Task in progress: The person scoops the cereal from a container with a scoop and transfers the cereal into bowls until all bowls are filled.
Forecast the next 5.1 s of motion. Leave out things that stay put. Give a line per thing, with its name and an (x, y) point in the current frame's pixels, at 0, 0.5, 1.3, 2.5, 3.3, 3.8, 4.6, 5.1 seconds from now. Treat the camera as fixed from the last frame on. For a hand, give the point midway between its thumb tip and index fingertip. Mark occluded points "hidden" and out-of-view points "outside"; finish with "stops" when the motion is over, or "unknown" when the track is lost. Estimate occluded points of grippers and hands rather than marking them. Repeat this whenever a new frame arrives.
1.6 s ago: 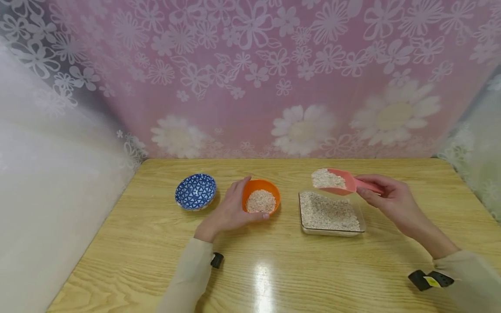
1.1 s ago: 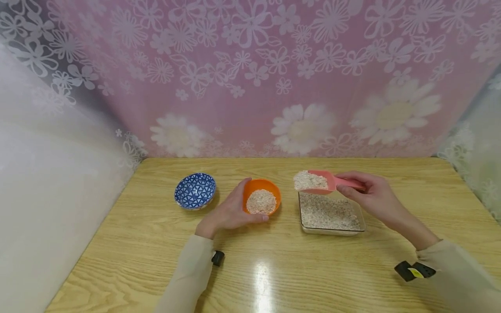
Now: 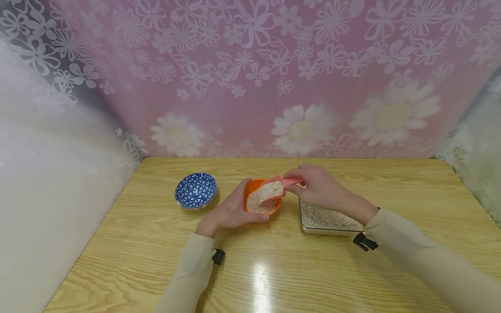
pink plastic scoop: (277, 187) (275, 181) (279, 181) (330, 194) (348, 208) (356, 205) (361, 208) (352, 208)
left hand: (269, 198) (264, 196) (264, 196) (296, 194) (323, 204) (327, 204) unknown
right hand: (290, 184) (286, 180) (291, 181) (346, 196) (364, 207) (372, 203) (370, 201) (362, 205)

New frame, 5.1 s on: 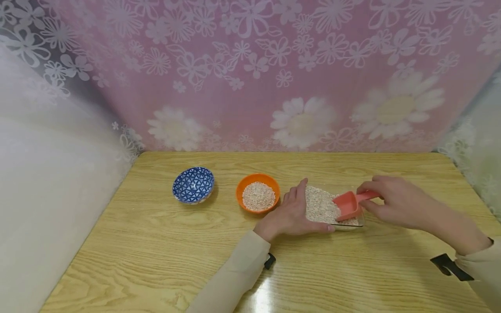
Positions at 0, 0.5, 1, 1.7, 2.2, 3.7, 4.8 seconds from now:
pink plastic scoop: (352, 203) (351, 206) (350, 206) (344, 206) (346, 205) (361, 183) (345, 175)
right hand: (362, 201) (363, 205) (363, 207) (356, 206) (357, 205) (381, 188) (363, 181)

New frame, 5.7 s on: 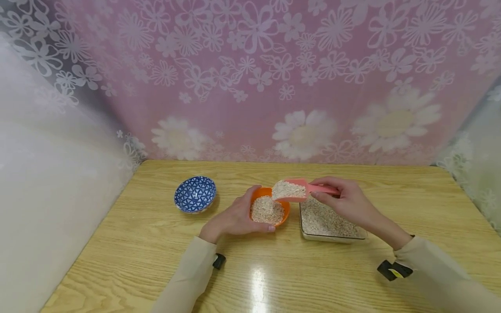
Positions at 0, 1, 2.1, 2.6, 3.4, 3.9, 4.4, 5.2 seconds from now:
pink plastic scoop: (299, 190) (281, 194) (283, 192) (288, 191) (332, 200) (335, 209) (347, 215) (347, 216)
orange bowl: (269, 207) (269, 207) (269, 206) (270, 206) (271, 206) (270, 206) (271, 206) (267, 180)
left hand: (272, 205) (272, 204) (272, 204) (272, 204) (275, 205) (275, 206) (275, 204) (272, 180)
right hand: (315, 191) (296, 191) (298, 190) (303, 193) (348, 201) (351, 210) (363, 216) (363, 217)

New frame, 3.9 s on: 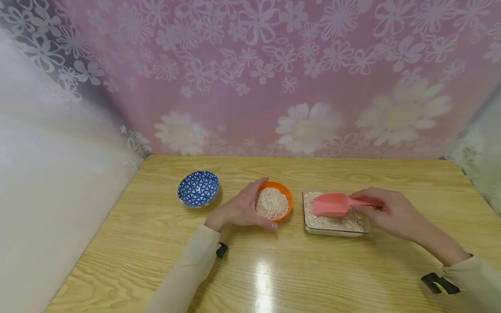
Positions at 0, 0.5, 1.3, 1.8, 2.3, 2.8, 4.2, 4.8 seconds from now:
pink plastic scoop: (339, 204) (351, 210) stops
orange bowl: (273, 201) (273, 201) (270, 175) (269, 167) stops
left hand: (277, 200) (277, 199) (274, 175) (274, 165) (271, 165) (245, 168) (203, 188) (204, 188)
right hand: (355, 204) (367, 211) (367, 212) (368, 212) (368, 213) (367, 213) (373, 214) (371, 214)

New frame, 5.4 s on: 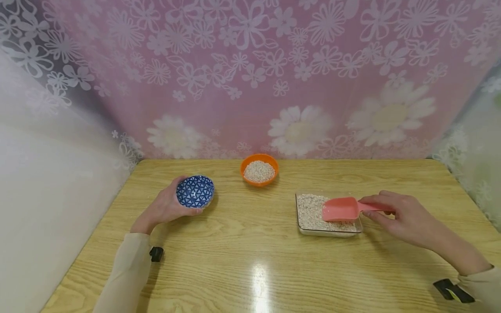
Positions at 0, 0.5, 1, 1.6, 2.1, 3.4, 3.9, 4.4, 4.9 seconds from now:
blue patterned bowl: (195, 192) (207, 191) (230, 196) (253, 204) stops
left hand: (200, 192) (212, 191) (235, 196) (257, 204) (263, 207) (321, 207) stops

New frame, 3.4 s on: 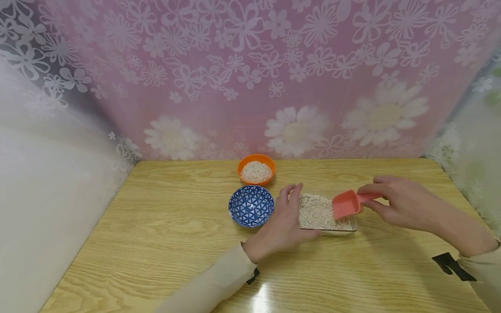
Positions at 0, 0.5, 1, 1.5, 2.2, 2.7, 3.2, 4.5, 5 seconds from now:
pink plastic scoop: (352, 203) (352, 202) (344, 205) (342, 210) (332, 209) (332, 210) (334, 209) (342, 195) (326, 189)
right hand: (363, 202) (360, 200) (353, 203) (357, 210) (344, 210) (343, 211) (347, 210) (361, 200) (345, 194)

